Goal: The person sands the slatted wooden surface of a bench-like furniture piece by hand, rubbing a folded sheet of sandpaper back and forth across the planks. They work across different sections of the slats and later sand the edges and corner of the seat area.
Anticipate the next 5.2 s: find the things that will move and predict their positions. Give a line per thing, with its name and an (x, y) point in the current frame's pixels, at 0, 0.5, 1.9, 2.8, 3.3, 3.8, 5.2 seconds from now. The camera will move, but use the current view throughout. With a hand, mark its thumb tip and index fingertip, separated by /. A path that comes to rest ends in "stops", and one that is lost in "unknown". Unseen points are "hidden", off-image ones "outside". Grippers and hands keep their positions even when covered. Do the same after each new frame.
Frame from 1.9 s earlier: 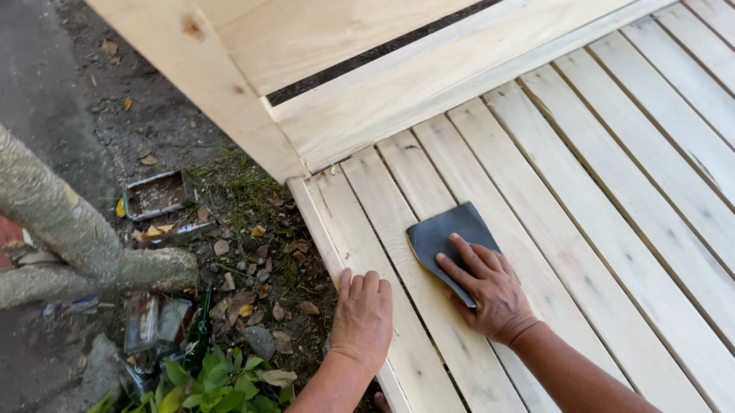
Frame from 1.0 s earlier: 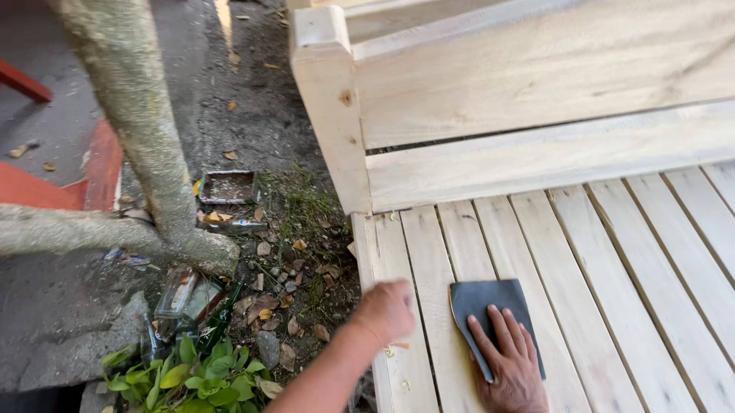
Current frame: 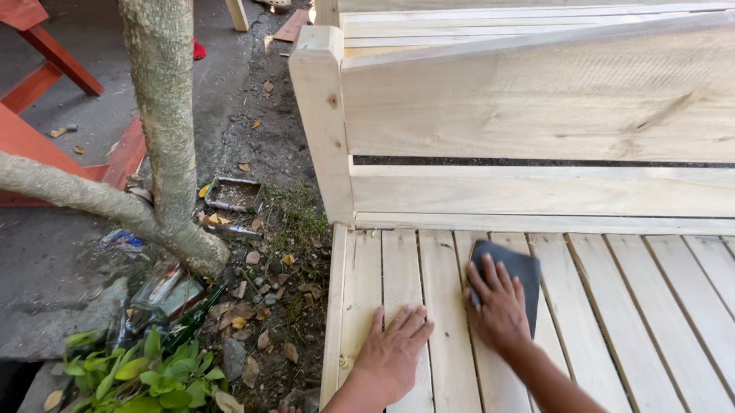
folded dark gray sandpaper sheet: (505, 285) (490, 296) (423, 369) (400, 338) (410, 292) (392, 267) (420, 394)
left hand: (416, 351)/(427, 321) (430, 372)/(434, 332) (349, 393)/(351, 329) (328, 297)/(326, 276) (350, 312)/(347, 278) (348, 308)/(330, 274) (350, 313)/(352, 269)
right hand: (467, 297)/(471, 267) (459, 304)/(457, 277) (403, 401)/(382, 370) (381, 366)/(367, 333) (371, 320)/(374, 275) (362, 295)/(358, 259) outside/(381, 403)

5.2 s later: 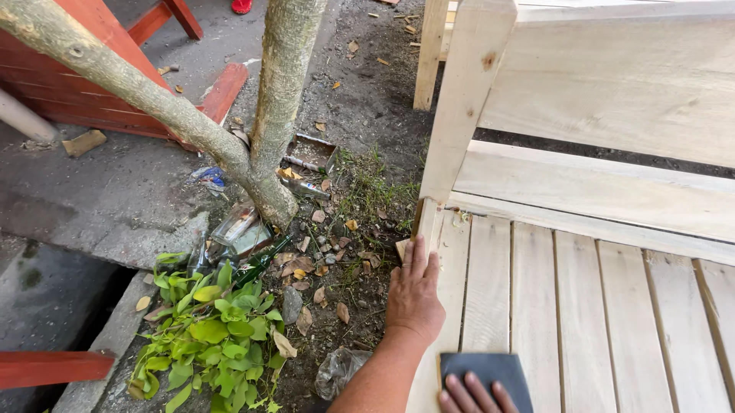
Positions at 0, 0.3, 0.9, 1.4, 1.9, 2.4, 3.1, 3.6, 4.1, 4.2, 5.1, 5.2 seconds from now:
folded dark gray sandpaper sheet: (485, 388) (512, 259) (519, 267) (479, 274) (465, 300) (464, 324) (475, 260) (519, 297) (532, 288) (531, 289) (486, 350) (502, 290)
left hand: (423, 291)/(431, 248) (424, 292)/(431, 252) (422, 291)/(433, 254) (426, 273)/(409, 235) (421, 266)/(412, 235) (414, 270)/(413, 240) (421, 270)/(408, 251) (438, 273)/(447, 234) (458, 260)/(463, 243) (452, 257)/(461, 248) (454, 252)/(461, 253) (464, 248)/(468, 248)
right hand: (448, 406)/(445, 386) (471, 270)/(482, 237) (471, 284)/(483, 244) (442, 297)/(446, 259) (425, 319)/(430, 277) (437, 355)/(429, 308) (442, 276)/(439, 238) (491, 315)/(487, 276) (502, 310)/(503, 272) (501, 311)/(503, 272) (464, 357)/(458, 324) (473, 320)/(477, 275)

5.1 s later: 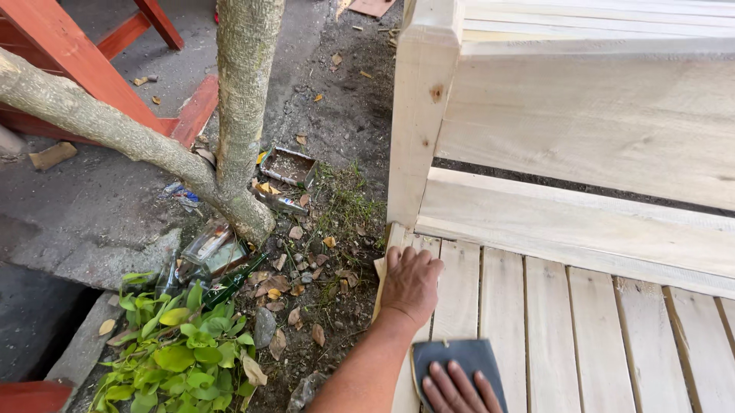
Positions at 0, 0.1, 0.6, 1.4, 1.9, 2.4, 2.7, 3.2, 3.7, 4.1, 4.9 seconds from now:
folded dark gray sandpaper sheet: (458, 377) (476, 313) (438, 321) (440, 345) (441, 290) (466, 290) (450, 410) (448, 407) (455, 381) (494, 291) (430, 412)
left hand: (428, 273)/(435, 274) (437, 269)/(442, 269) (370, 254)/(359, 230) (394, 298)/(380, 276) (393, 294)/(382, 278) (398, 303)/(374, 266) (397, 306)/(376, 269) (392, 312)/(376, 266) (400, 306)/(377, 264) (401, 306)/(378, 266) (398, 293)/(380, 264)
right hand: (437, 384)/(429, 350) (447, 344)/(450, 297) (415, 348)/(408, 308) (406, 372)/(402, 328) (412, 320)/(412, 277) (429, 311)/(438, 273) outside/(412, 409) outside/(415, 402) (432, 385)/(423, 350) (456, 309)/(467, 272) outside

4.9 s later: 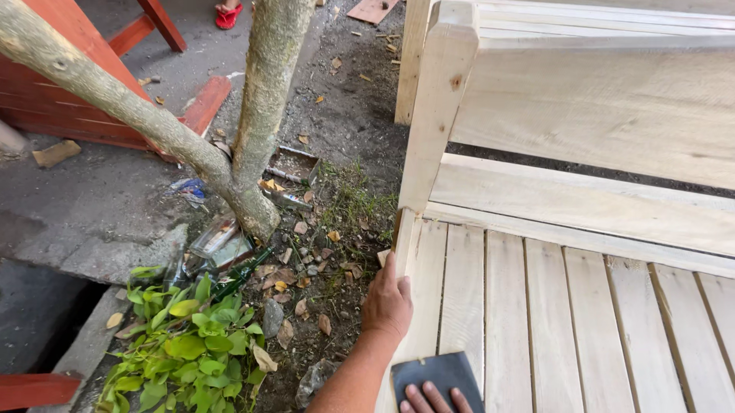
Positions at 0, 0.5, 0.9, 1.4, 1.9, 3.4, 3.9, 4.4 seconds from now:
folded dark gray sandpaper sheet: (439, 384) (437, 373) (450, 274) (474, 288) (532, 370) (520, 281) (520, 280) (521, 326)
left hand: (405, 276)/(388, 251) (401, 274)/(391, 268) (394, 276)/(390, 267) (397, 277)/(391, 278) stops
right hand: (408, 406)/(403, 387) (408, 391)/(398, 359) (421, 295)/(425, 261) (438, 307)/(446, 267) (499, 400)/(503, 380) (485, 288)/(488, 286) (484, 288)/(486, 287) (482, 332)/(486, 332)

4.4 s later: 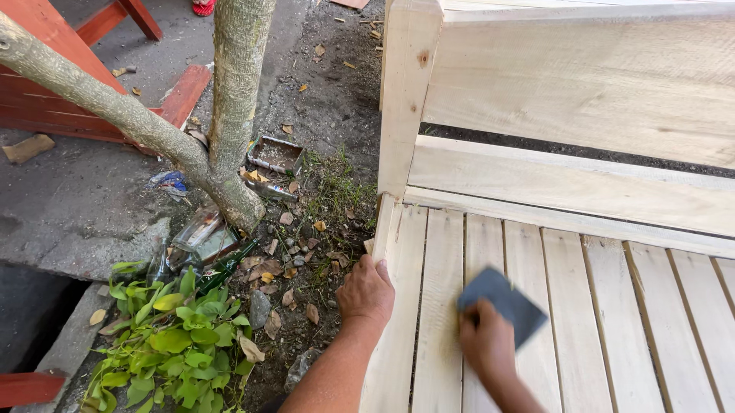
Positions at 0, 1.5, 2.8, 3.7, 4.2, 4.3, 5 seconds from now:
folded dark gray sandpaper sheet: (503, 306) (507, 365) (501, 366) (415, 371) (506, 249) (552, 260) (497, 250)
left hand: (382, 261)/(374, 269) (386, 280)/(367, 254) (385, 281)/(366, 256) (378, 275)/(369, 259) (386, 288)/(364, 268) stops
right hand: (466, 314)/(469, 313) (465, 371)/(471, 373) (465, 374)/(469, 376) (381, 386)/(377, 347) (480, 274)/(475, 229) (521, 277)/(521, 234) (462, 258)/(473, 225)

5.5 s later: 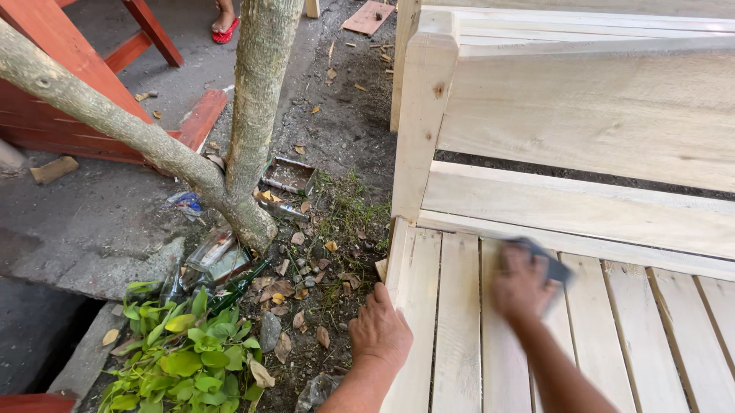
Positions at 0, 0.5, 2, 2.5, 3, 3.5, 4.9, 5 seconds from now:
folded dark gray sandpaper sheet: (534, 272) (561, 280) (552, 280) (659, 301) (637, 292) (481, 261) (660, 306) (668, 326)
left hand: (399, 310)/(378, 287) (392, 317)/(378, 266) (421, 298)/(412, 264) (425, 297)/(414, 264) (425, 297)/(413, 265) (412, 302)/(411, 264) stops
right hand: (498, 274)/(506, 240) (516, 274)/(529, 242) (504, 266)/(527, 240) (607, 299)/(625, 264) (604, 307)/(598, 259) (449, 292)/(452, 253) (608, 304)/(623, 267) (612, 325)/(629, 288)

